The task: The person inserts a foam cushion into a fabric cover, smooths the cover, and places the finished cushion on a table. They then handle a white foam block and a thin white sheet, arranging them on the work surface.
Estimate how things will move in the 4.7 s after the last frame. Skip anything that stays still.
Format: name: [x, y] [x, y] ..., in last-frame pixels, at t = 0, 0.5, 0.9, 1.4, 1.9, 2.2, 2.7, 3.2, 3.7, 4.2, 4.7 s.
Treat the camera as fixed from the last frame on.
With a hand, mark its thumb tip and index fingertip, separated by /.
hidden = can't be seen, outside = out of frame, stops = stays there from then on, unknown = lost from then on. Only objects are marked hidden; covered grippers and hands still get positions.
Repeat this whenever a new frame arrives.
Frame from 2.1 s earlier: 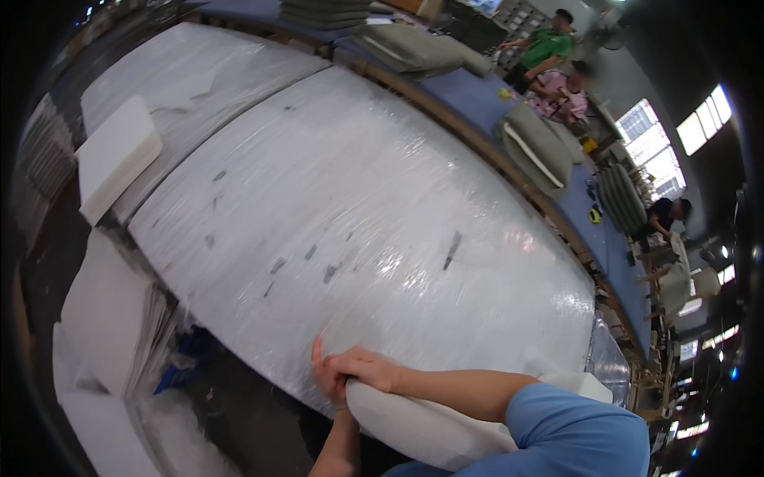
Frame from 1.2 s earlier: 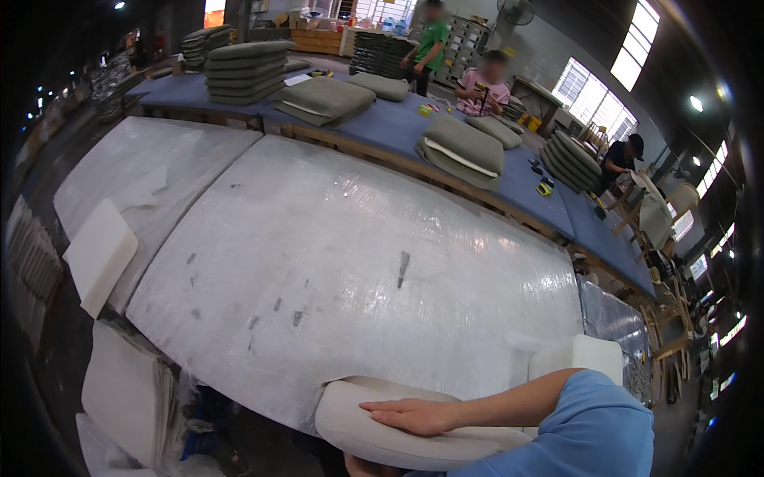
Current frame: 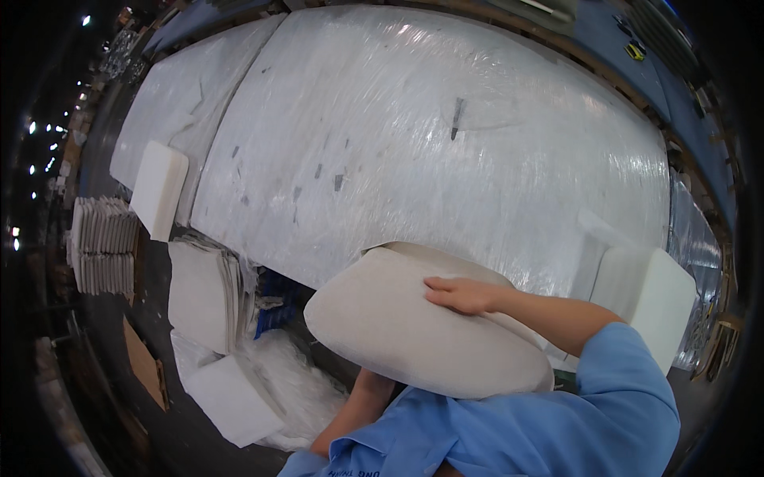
beige fabric-covered foam cushion: [420, 324] [421, 324] [430, 310] [441, 275] [443, 277] [452, 261] [457, 253] [453, 257] [456, 250] [453, 242] [461, 255]
left hand: [374, 309]/[400, 299] [376, 307]/[404, 294] [378, 273]/[408, 252] [396, 253]/[415, 216] [425, 225]/[396, 175] [417, 147]/[392, 116] [408, 114]/[415, 104] [409, 100]/[434, 119] [405, 98]/[427, 120] [411, 89]/[434, 106] [451, 109]/[442, 114]
right hand: [428, 292]/[429, 281] [409, 280]/[415, 271] [404, 248]/[395, 225] [476, 278]/[458, 214] [443, 160]/[457, 109] [445, 111]/[435, 96] [448, 85]/[444, 93] [409, 67]/[427, 89] [406, 70]/[415, 82] [404, 71]/[416, 83] [394, 78]/[417, 96]

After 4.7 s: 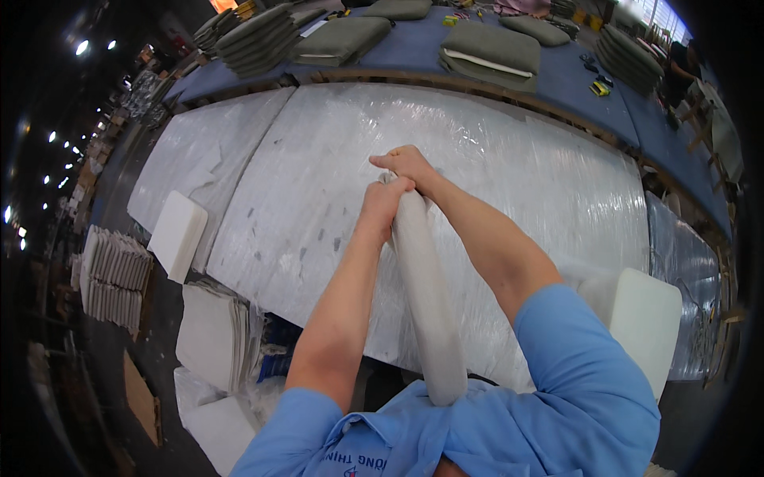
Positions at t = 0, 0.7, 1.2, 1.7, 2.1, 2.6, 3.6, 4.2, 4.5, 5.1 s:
beige fabric-covered foam cushion: [427, 292] [430, 251] [431, 259] [443, 264] [426, 327] [445, 382] [418, 401] [421, 399] [424, 398] [418, 401]
left hand: [410, 182]/[408, 185] [357, 150]/[360, 157] [349, 207]/[353, 199] [386, 174]/[385, 181] [428, 243]/[406, 247] [456, 335]/[448, 327] [414, 337]/[409, 336] [410, 328]/[407, 328] [407, 328]/[402, 330] [390, 329]/[382, 334]
right hand: [372, 160]/[390, 172] [474, 340]/[504, 291] [485, 330]/[509, 284] [488, 332]/[493, 299] [481, 380]/[462, 350] [480, 415]/[465, 403] [436, 335]/[444, 340] [433, 320]/[442, 328] [444, 330]/[454, 331] [452, 317]/[458, 322]

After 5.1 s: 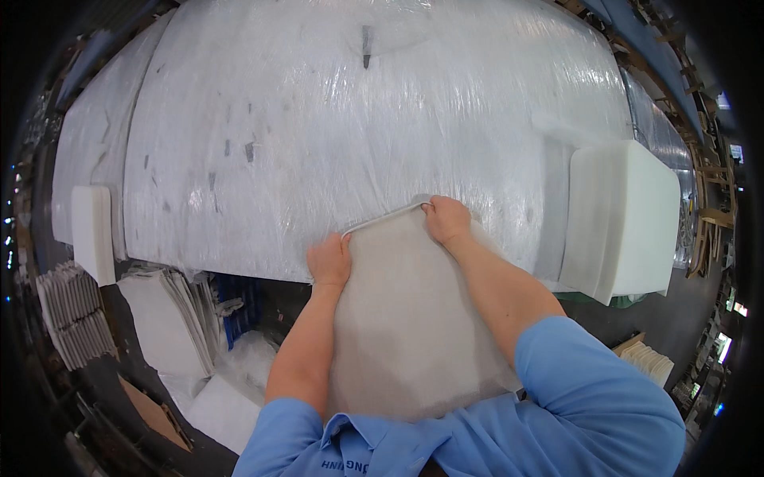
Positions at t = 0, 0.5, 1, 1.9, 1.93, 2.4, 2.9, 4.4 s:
beige fabric-covered foam cushion: [412, 320] [414, 311] [412, 309] [423, 310] [424, 309] [424, 313] [407, 230] [423, 160]
left hand: [348, 236]/[340, 245] [339, 245]/[327, 249] [331, 243]/[324, 252] [336, 264]/[322, 286] [335, 264]/[322, 284] [320, 331]/[341, 318] [434, 374]/[351, 239] [453, 269]/[395, 139]
right hand: [423, 200]/[432, 205] [440, 205]/[448, 202] [438, 193]/[443, 194] [446, 212]/[474, 218] [447, 210]/[475, 216] [465, 222]/[479, 229] [455, 173]/[441, 173] outside

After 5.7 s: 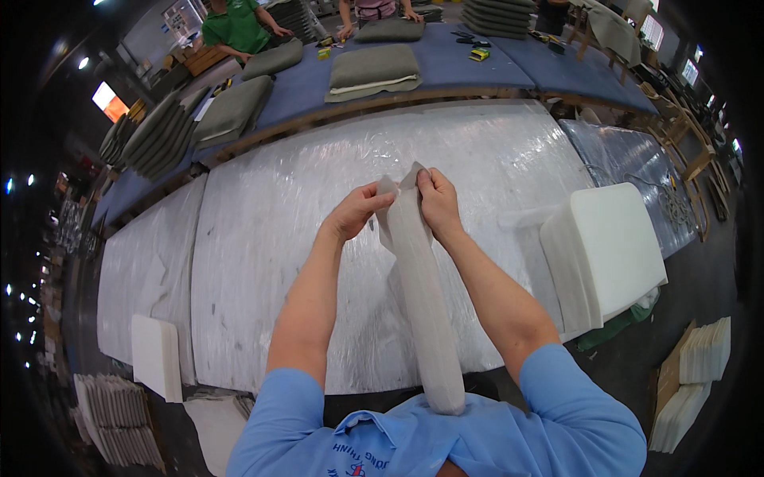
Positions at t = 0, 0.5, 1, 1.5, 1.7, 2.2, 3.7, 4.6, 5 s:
beige fabric-covered foam cushion: [424, 292] [429, 288] [426, 291] [427, 297] [424, 294] [417, 297] [411, 279] [414, 288] [421, 288]
left hand: [395, 195]/[401, 185] [390, 196]/[401, 197] [400, 185]/[410, 194] [401, 186]/[409, 195] [395, 187]/[405, 197] [409, 192]/[405, 202] [353, 212]/[354, 195] [404, 261]/[376, 230] [418, 273]/[386, 229]
right hand: [419, 169]/[416, 186] [419, 169]/[423, 187] [414, 164]/[426, 187] [417, 169]/[420, 188] [412, 167]/[417, 184] [401, 158]/[404, 183] [437, 172]/[410, 160] [406, 216]/[403, 193] [420, 231]/[410, 216]

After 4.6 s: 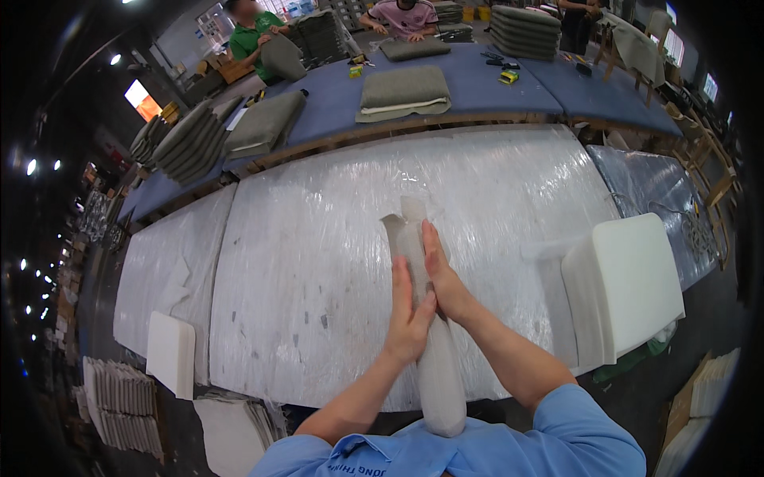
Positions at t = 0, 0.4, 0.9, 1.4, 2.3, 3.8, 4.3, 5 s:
beige fabric-covered foam cushion: [432, 320] [439, 320] [432, 321] [432, 311] [434, 314] [437, 297] [450, 311] [444, 332]
left hand: [424, 294]/[400, 259] [437, 305]/[410, 260] [433, 224]/[424, 203] [399, 204]/[429, 223] [393, 201]/[428, 218] [428, 198]/[436, 208] [436, 192]/[439, 200] [346, 353]/[357, 347]
right hand: [429, 250]/[429, 223] [443, 263]/[436, 245] [445, 285]/[440, 267] [438, 241]/[454, 213] [401, 189]/[418, 202] [446, 408]/[446, 403] [434, 255]/[432, 256] [551, 251]/[518, 262]

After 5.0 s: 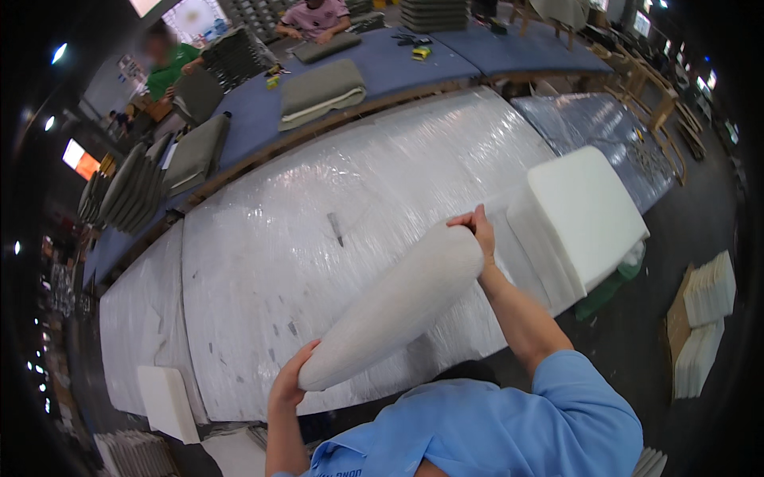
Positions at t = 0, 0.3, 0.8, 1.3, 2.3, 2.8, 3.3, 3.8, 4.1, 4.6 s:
beige fabric-covered foam cushion: [396, 308] [407, 352] [384, 322] [363, 292] [409, 368] [422, 383] [394, 370] [412, 343] [433, 328] [449, 324]
left hand: [312, 352]/[323, 344] [343, 408]/[334, 393] [276, 363]/[289, 349] [260, 321]/[275, 314] [369, 387]/[365, 374] [353, 352]/[354, 348] [322, 395]/[331, 382] [309, 357]/[313, 332] [374, 353]/[365, 324] [402, 327]/[372, 299]
right hand: [481, 204]/[452, 224] [510, 291]/[478, 295] [486, 251]/[454, 245] [441, 218]/[419, 218] [440, 360]/[440, 336] [420, 325]/[422, 313] [484, 305]/[474, 306] [517, 290]/[503, 297] [510, 329]/[494, 343] [510, 325]/[495, 339]

